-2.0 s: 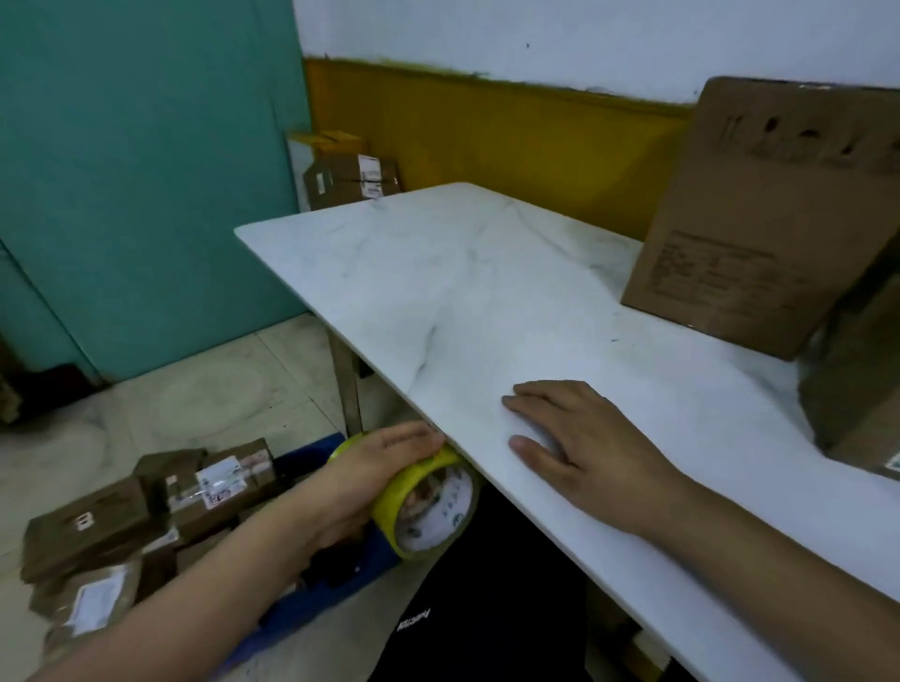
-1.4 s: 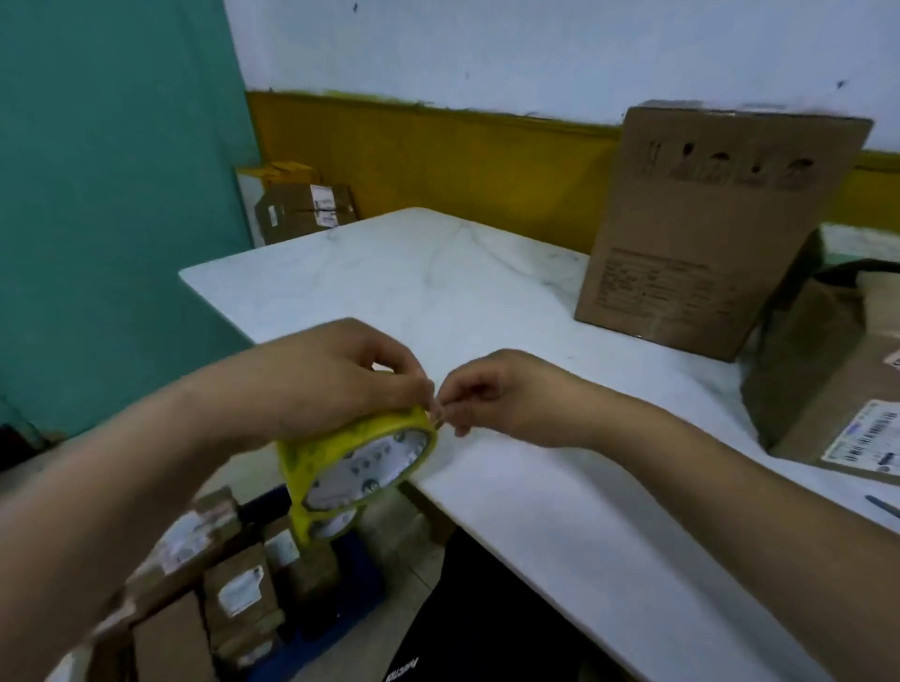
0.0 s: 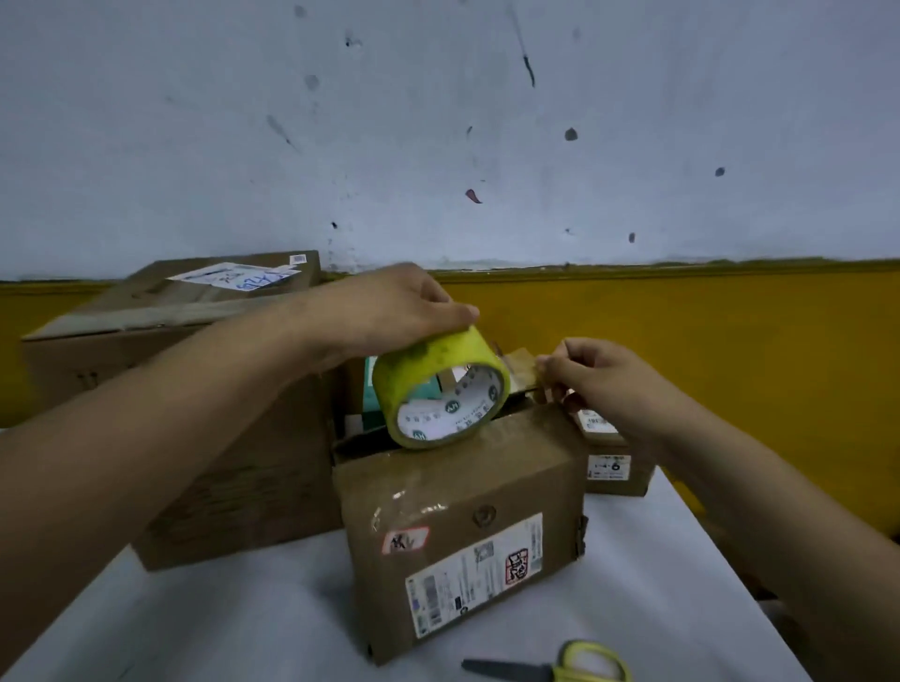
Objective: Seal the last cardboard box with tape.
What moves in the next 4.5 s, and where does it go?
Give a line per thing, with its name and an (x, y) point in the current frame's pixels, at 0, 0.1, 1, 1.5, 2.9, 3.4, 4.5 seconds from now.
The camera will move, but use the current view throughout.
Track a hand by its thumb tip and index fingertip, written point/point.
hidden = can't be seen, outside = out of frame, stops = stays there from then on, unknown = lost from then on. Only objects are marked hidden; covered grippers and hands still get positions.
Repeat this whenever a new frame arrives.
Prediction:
yellow packing tape roll: (442, 389) (437, 390) (479, 424) (436, 434) (439, 460) (436, 456) (319, 628)
medium brown cardboard box with shipping label: (464, 527) (464, 527) (464, 527) (464, 527) (464, 527) (461, 550) (467, 547)
left hand: (486, 300)/(465, 335) (478, 300)/(457, 345) (529, 341)/(487, 392) (521, 387)/(465, 412) (533, 414)/(490, 422) (496, 394)/(458, 444) (358, 529)/(354, 571)
right hand: (534, 353)/(553, 380) (534, 351)/(553, 377) (589, 373)/(606, 395) (584, 433)/(594, 452) (585, 476)/(625, 490) (515, 409)/(525, 417) (386, 468)/(373, 442)

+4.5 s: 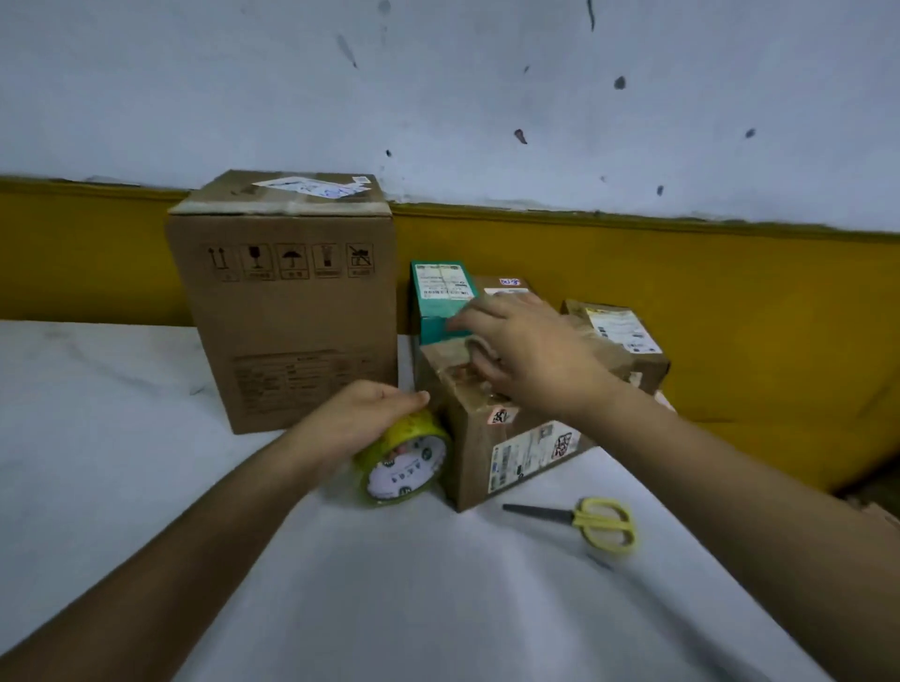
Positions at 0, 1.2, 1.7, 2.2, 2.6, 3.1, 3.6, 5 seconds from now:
yellow packing tape roll: (404, 460) hidden hidden hidden (446, 514) (365, 503) (378, 465) (386, 349)
medium brown cardboard box with shipping label: (513, 419) (529, 409) stops
yellow-handled scissors: (578, 519) hidden hidden hidden (521, 501) (501, 555) (458, 610) (458, 610)

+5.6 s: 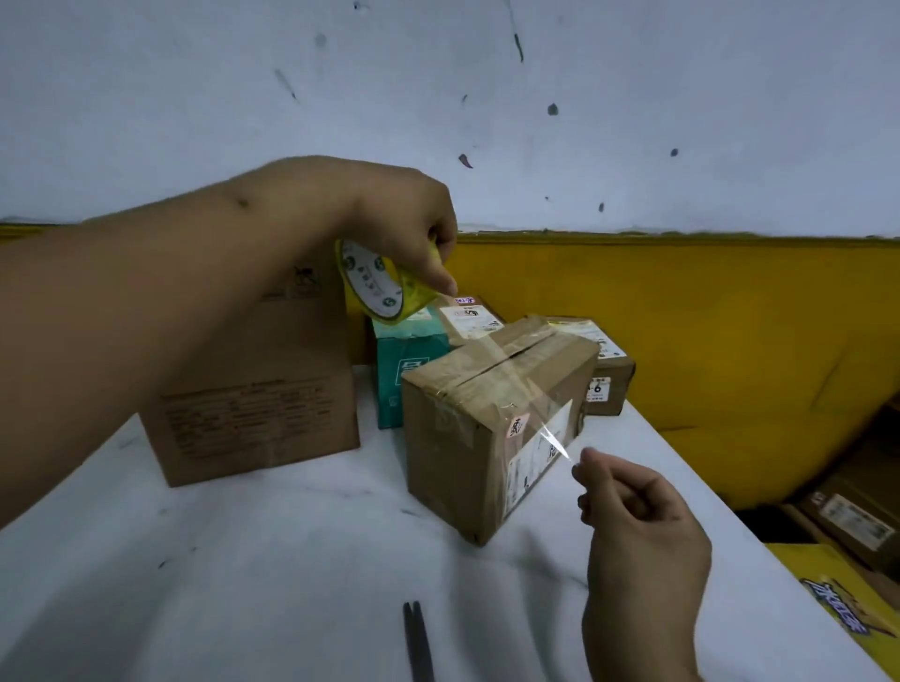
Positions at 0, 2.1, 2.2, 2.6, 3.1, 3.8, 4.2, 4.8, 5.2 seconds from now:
yellow packing tape roll: (382, 278) hidden (462, 479) (460, 479) (468, 531) (487, 525) stops
medium brown cardboard box with shipping label: (496, 425) (535, 435) (539, 435) (537, 433) (503, 424) (489, 410) stops
yellow-handled scissors: (419, 650) (419, 650) (419, 650) (419, 650) (419, 650) outside outside (633, 536) (614, 506)
right hand: (588, 447)/(589, 454) (589, 379)/(590, 415) (594, 377)/(589, 405) (588, 372)/(588, 406) (562, 365)/(566, 389) outside outside (625, 580)/(667, 567) (596, 522)/(652, 566)

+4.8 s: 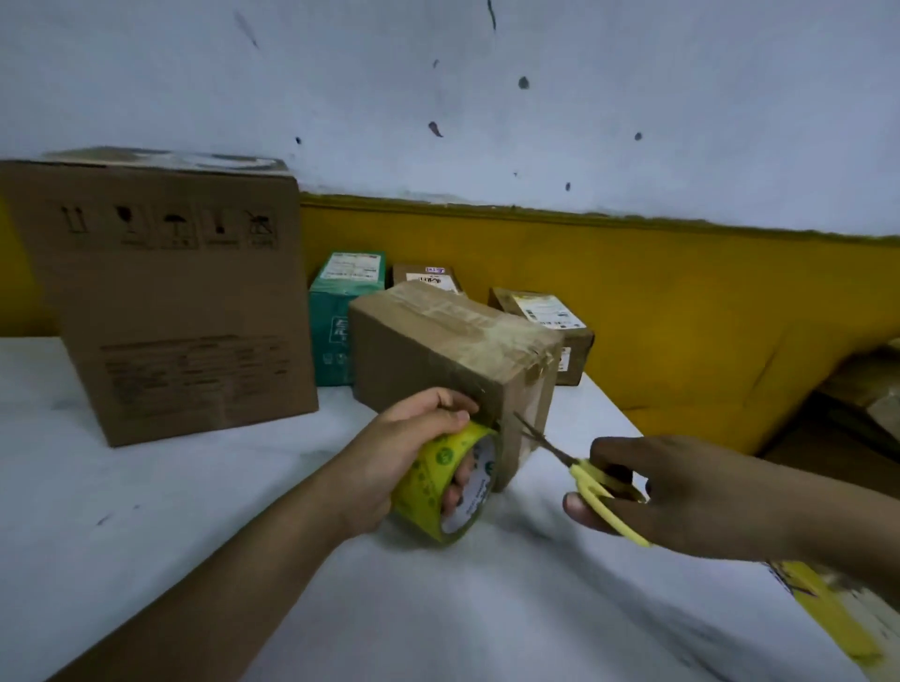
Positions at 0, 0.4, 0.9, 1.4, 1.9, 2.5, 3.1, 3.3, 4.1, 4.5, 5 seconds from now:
yellow packing tape roll: (447, 481) (445, 477) (439, 473) (433, 478) (293, 527) hidden outside outside hidden hidden hidden
medium brown cardboard box with shipping label: (456, 373) (456, 373) (456, 373) (456, 373) (456, 373) (456, 373) (456, 373) (456, 373) (448, 380) (443, 410) (425, 424)
yellow-handled scissors: (579, 472) (563, 447) (558, 453) (509, 422) (458, 510) (371, 530) stops
left hand: (467, 417)/(482, 415) (466, 412)/(480, 414) (459, 407)/(475, 403) (457, 409)/(469, 420) (335, 439)/(353, 444) outside outside outside (518, 356)/(523, 329) (453, 371)/(476, 348) (457, 393)/(453, 360)
right hand: (569, 505)/(610, 504) (544, 454)/(596, 503) (541, 453)/(586, 507) (488, 418)/(523, 458) (458, 512)/(491, 523) outside outside outside (526, 322)/(515, 306) (508, 360)/(498, 329) (467, 395)/(465, 343)

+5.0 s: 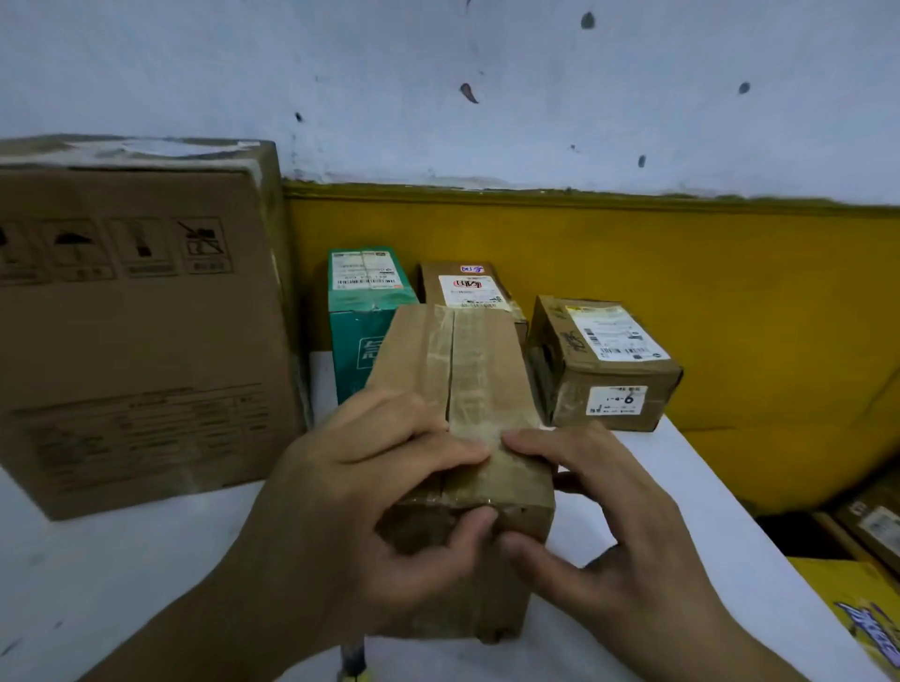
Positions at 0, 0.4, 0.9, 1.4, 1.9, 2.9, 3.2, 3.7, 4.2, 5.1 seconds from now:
yellow packing tape roll: hidden hidden hidden hidden hidden (176, 456) (216, 504) (297, 554) (501, 437) (433, 634)
medium brown cardboard box with shipping label: (453, 464) (446, 463) (462, 434) (463, 434) (463, 434) (463, 434) (463, 434) (463, 434) (532, 418) (536, 383)
left hand: (484, 513)/(480, 447) (404, 447)/(404, 350) (392, 430)/(418, 401) unknown
right hand: (499, 534)/(499, 429) (528, 526)/(502, 432) (512, 445)/(494, 394) unknown

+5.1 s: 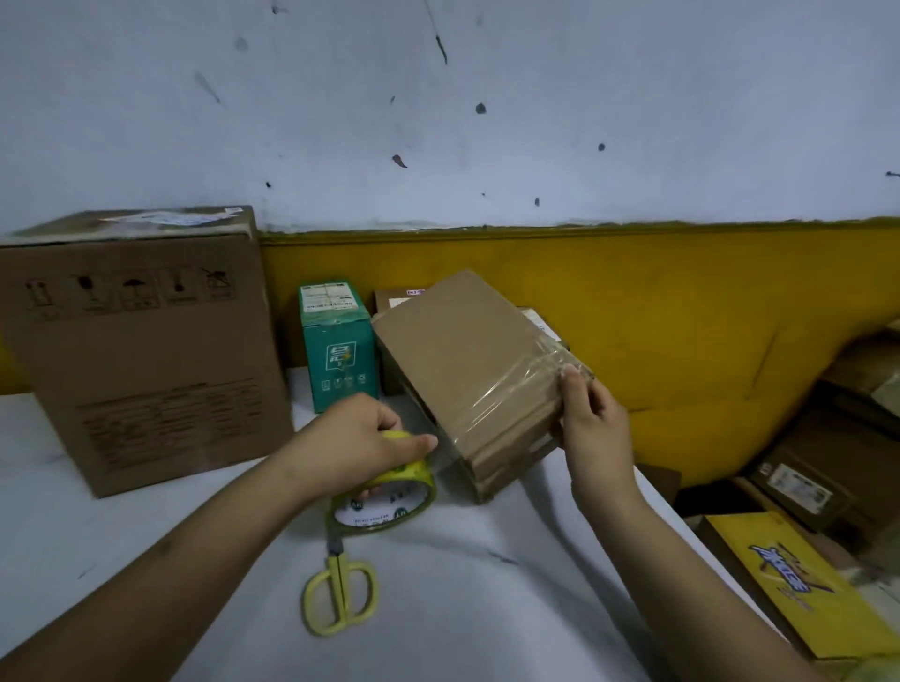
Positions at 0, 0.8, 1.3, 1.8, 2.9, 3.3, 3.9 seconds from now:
yellow packing tape roll: (381, 492) (396, 488) (359, 388) (436, 369) (407, 436) (504, 413) (367, 475)
medium brown cardboard box with shipping label: (481, 382) (478, 382) (443, 448) (439, 451) (504, 442) (552, 442) (567, 437)
left hand: (439, 435)/(389, 454) (450, 449)/(406, 465) (389, 285)/(341, 357) (462, 282)/(450, 344) (488, 397)/(446, 411) (563, 362)/(542, 401) (446, 416)/(399, 449)
right hand: (567, 359)/(544, 374) (521, 372)/(545, 371) (496, 434)/(471, 492) (431, 338)/(424, 368) (508, 362)/(499, 374) (542, 351)/(537, 395) (607, 401)/(582, 425)

